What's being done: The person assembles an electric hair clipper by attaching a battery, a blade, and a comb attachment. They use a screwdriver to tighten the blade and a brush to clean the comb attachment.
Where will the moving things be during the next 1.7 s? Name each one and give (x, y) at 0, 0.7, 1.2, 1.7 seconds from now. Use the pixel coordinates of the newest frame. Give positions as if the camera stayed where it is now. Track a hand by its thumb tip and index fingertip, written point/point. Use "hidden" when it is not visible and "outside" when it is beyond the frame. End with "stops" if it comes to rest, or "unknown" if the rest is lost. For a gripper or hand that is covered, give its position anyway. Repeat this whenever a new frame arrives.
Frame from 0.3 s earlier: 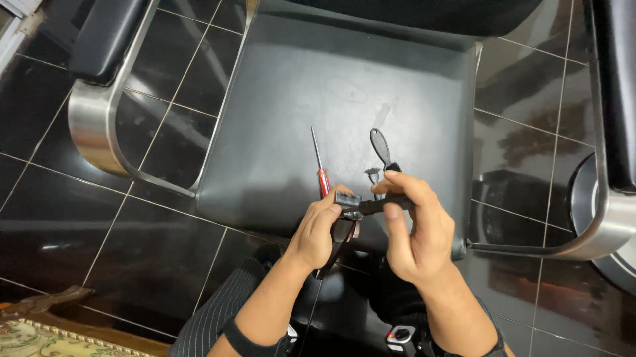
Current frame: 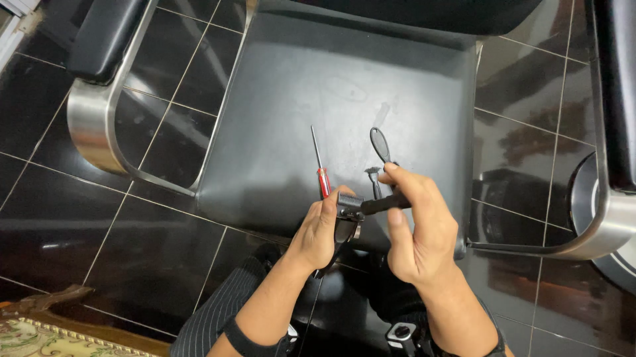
black-handled screwdriver: (384, 203) (386, 206) (385, 208) (396, 201)
left hand: (323, 201)/(357, 209) (327, 200)/(358, 208) (327, 199)/(355, 214) (339, 198)/(341, 207)
right hand: (390, 202)/(393, 166) (404, 198)/(395, 177) (395, 194)/(399, 193) (409, 188)/(414, 186)

